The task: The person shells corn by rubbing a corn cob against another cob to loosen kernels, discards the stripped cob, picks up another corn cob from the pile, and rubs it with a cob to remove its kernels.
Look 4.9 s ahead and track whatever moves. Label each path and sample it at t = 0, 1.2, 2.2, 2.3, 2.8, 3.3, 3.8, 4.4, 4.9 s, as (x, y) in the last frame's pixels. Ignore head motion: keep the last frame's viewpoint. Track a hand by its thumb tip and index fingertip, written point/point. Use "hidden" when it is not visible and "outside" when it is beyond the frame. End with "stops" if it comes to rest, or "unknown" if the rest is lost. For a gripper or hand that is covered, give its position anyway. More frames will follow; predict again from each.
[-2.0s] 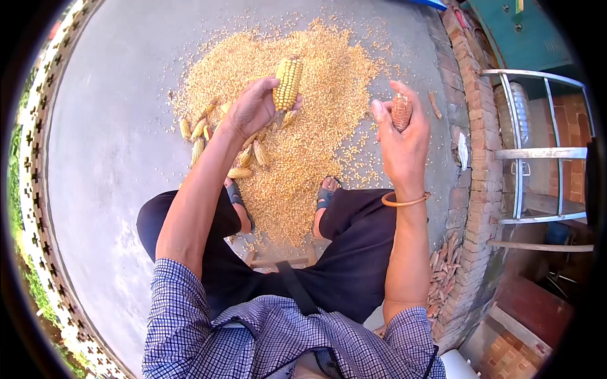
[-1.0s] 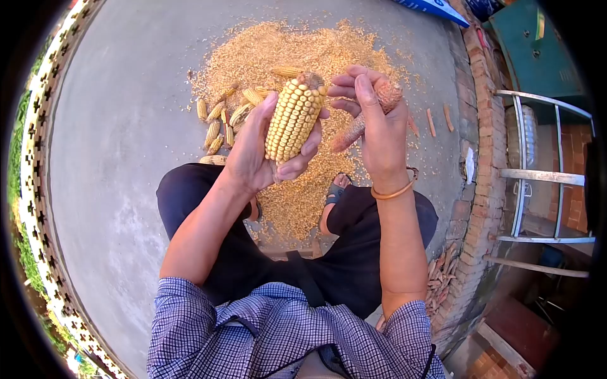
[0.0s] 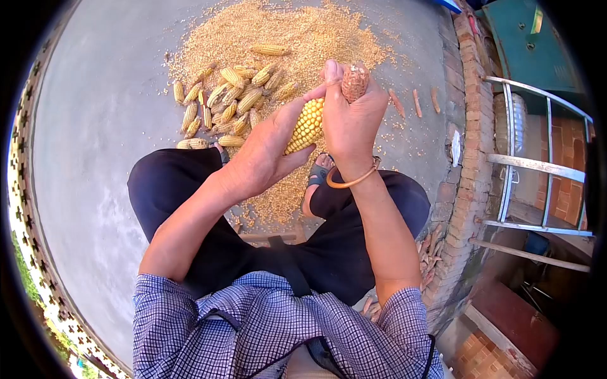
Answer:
yellow ear of corn: (306, 125) (289, 121) (302, 115) (302, 108) (299, 118) (292, 120) (302, 106) (296, 142) (294, 118)
bare reddish corn cob: (354, 83) (315, 99) (343, 85) (352, 87) (332, 95) (316, 100) (351, 89) (321, 101) (321, 100)
left hand: (314, 145)/(318, 92) (315, 132)/(310, 99) (319, 151)/(316, 118) (314, 149)/(312, 120) (320, 147)/(316, 112) (320, 135)/(315, 98) (316, 125)/(322, 113) (299, 100)/(315, 120) (292, 87)/(312, 105)
right hand: (326, 65)/(329, 83) (290, 86)/(306, 73) (313, 69)/(314, 68) (324, 66)/(318, 56) (309, 74)/(315, 72) (288, 89)/(305, 66) (322, 68)/(316, 60) (290, 86)/(308, 72) (285, 89)/(301, 64)

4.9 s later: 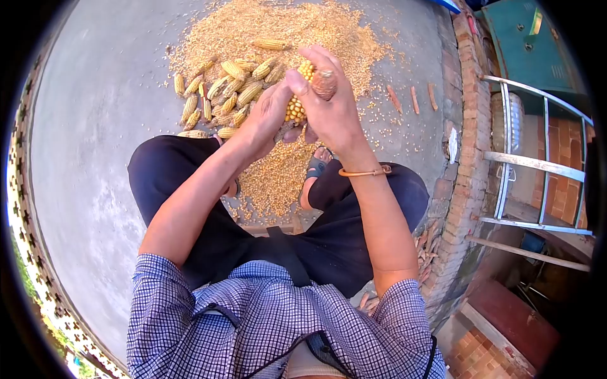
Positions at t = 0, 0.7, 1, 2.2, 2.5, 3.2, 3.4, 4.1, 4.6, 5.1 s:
yellow ear of corn: (297, 102) (298, 106) (312, 104) (304, 76) (297, 88) (305, 102) (298, 88) (304, 93) (302, 100) (314, 60)
bare reddish corn cob: (323, 85) (323, 80) (346, 76) (332, 74) (339, 73) (340, 67) (352, 76) (339, 78) (335, 68) (327, 73)
left hand: (296, 73)/(315, 92) (294, 76)/(313, 91) (311, 84)/(316, 102) (303, 76)/(314, 90) (283, 68)/(307, 87) (299, 79)/(319, 101) (286, 72)/(310, 92) (299, 77)/(318, 92) (300, 71)/(319, 92) (300, 79)/(311, 93)
right hand: (289, 73)/(305, 52) (298, 65)/(307, 52) (324, 60)/(320, 61) (308, 58)/(325, 55) (310, 54)/(316, 49) (314, 55)/(313, 54) (329, 51)/(325, 44) (317, 55)/(319, 49) (312, 52)/(313, 51) (305, 56)/(320, 48)

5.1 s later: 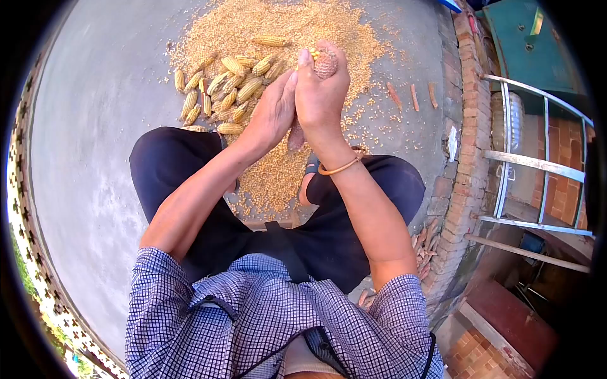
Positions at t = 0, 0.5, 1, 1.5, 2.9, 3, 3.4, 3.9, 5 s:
yellow ear of corn: (312, 54) (296, 80) (300, 66) (293, 68) (292, 78) (294, 75) (304, 77) (306, 79) (289, 92)
bare reddish corn cob: (325, 66) (329, 63) (329, 69) (327, 62) (317, 81) (328, 61) (349, 61) (349, 63) (318, 65)
left hand: (298, 72)/(310, 86) (288, 59)/(304, 85) (294, 67)/(310, 86) (297, 72)/(301, 79) (285, 65)/(294, 83) (296, 78)/(279, 78) (297, 67)/(307, 83) (308, 83)/(300, 92) (288, 66)/(306, 71)
right hand: (303, 49)/(318, 42) (305, 42)/(299, 58) (309, 47)/(315, 52) (299, 44)/(307, 39) (321, 31)/(306, 42) (308, 36)/(296, 47) (334, 36)/(321, 46) (326, 45)/(315, 53) (292, 48)/(312, 40)

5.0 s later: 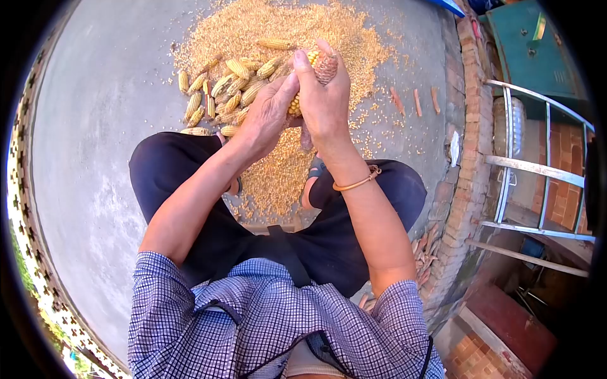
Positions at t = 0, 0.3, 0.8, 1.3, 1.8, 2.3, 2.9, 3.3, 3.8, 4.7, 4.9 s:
yellow ear of corn: (296, 98) (302, 76) (312, 59) (295, 77) (298, 80) (297, 74) (289, 67) (302, 72) (300, 77) (299, 83) (305, 86)
bare reddish corn cob: (325, 71) (337, 72) (327, 72) (323, 96) (333, 59) (328, 67) (316, 88) (338, 71) (336, 68) (341, 69) (352, 67)
left hand: (296, 72)/(314, 77) (296, 78)/(316, 81) (296, 74)/(317, 82) (282, 64)/(310, 77) (291, 66)/(312, 82) (302, 76)/(312, 71) (284, 62)/(292, 68) (299, 79)/(304, 88) (303, 81)/(291, 87) (289, 80)/(291, 94) (305, 92)/(301, 94)
right hand: (301, 54)/(320, 46) (316, 52)/(319, 57) (299, 55)/(319, 45) (313, 46)/(303, 49) (308, 43)/(309, 46) (307, 50)/(309, 59) (315, 35)/(301, 39) (316, 48)/(311, 69) (323, 39)/(307, 50) (325, 36)/(305, 46) (331, 41)/(314, 56)

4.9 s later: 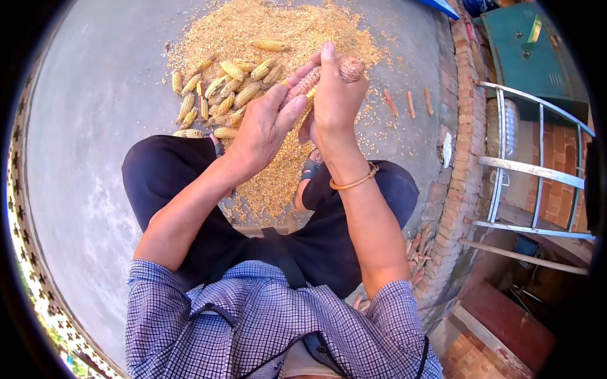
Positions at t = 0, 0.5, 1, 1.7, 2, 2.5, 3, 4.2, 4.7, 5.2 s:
yellow ear of corn: (303, 89) (283, 94) (277, 93) (271, 98) (278, 94) (291, 95) (284, 82) (291, 88) (297, 87) (285, 62)
bare reddish corn cob: (350, 71) (347, 74) (344, 76) (337, 89) (344, 88) (334, 86) (322, 78) (334, 63) (338, 61) (306, 74)
left hand: (303, 96)/(298, 97) (262, 71)/(299, 110) (259, 73)/(293, 114) (252, 74)/(290, 116) (257, 72)/(293, 100) (285, 91)/(278, 96) (273, 75)/(267, 69) (275, 71)/(283, 67) (284, 75)/(293, 71) (264, 59)/(285, 59)
right hand: (329, 45)/(312, 59) (327, 41)/(306, 56) (321, 50)/(296, 56) (293, 75)/(289, 57) (306, 69)/(296, 55) (304, 56)/(294, 57) (306, 46)/(287, 50) (311, 40)/(297, 61) (316, 36)/(299, 52) (267, 59)/(301, 34)

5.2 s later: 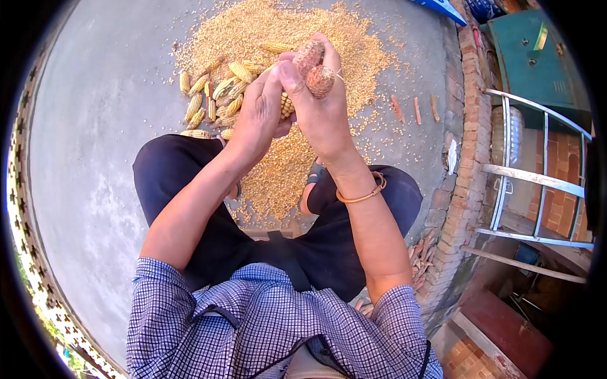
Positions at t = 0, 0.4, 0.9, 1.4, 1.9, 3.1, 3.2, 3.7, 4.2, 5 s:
yellow ear of corn: (298, 68) (299, 94) (294, 82) (306, 69) (289, 88) (298, 66) (305, 57) (302, 94) (311, 55) (309, 101)
bare reddish corn cob: (320, 81) (342, 74) (351, 85) (300, 91) (343, 87) (318, 85) (306, 86) (339, 77) (308, 88) (334, 108)
left hand: (278, 64)/(298, 64) (289, 68)/(316, 79) (275, 64)/(307, 84) (306, 91)/(317, 89) (284, 72)/(307, 87) (291, 71)/(313, 78) (297, 79)/(318, 84) (297, 76)/(320, 84) (302, 89)/(316, 91) (306, 91)/(321, 100)
right hand: (283, 66)/(314, 40) (311, 48)/(309, 55) (314, 68)/(330, 42) (271, 84)/(326, 47) (314, 61)/(328, 50) (280, 73)/(306, 57) (274, 78)/(312, 63) (311, 54)/(307, 66) (274, 77)/(316, 61) (319, 66)/(313, 71)

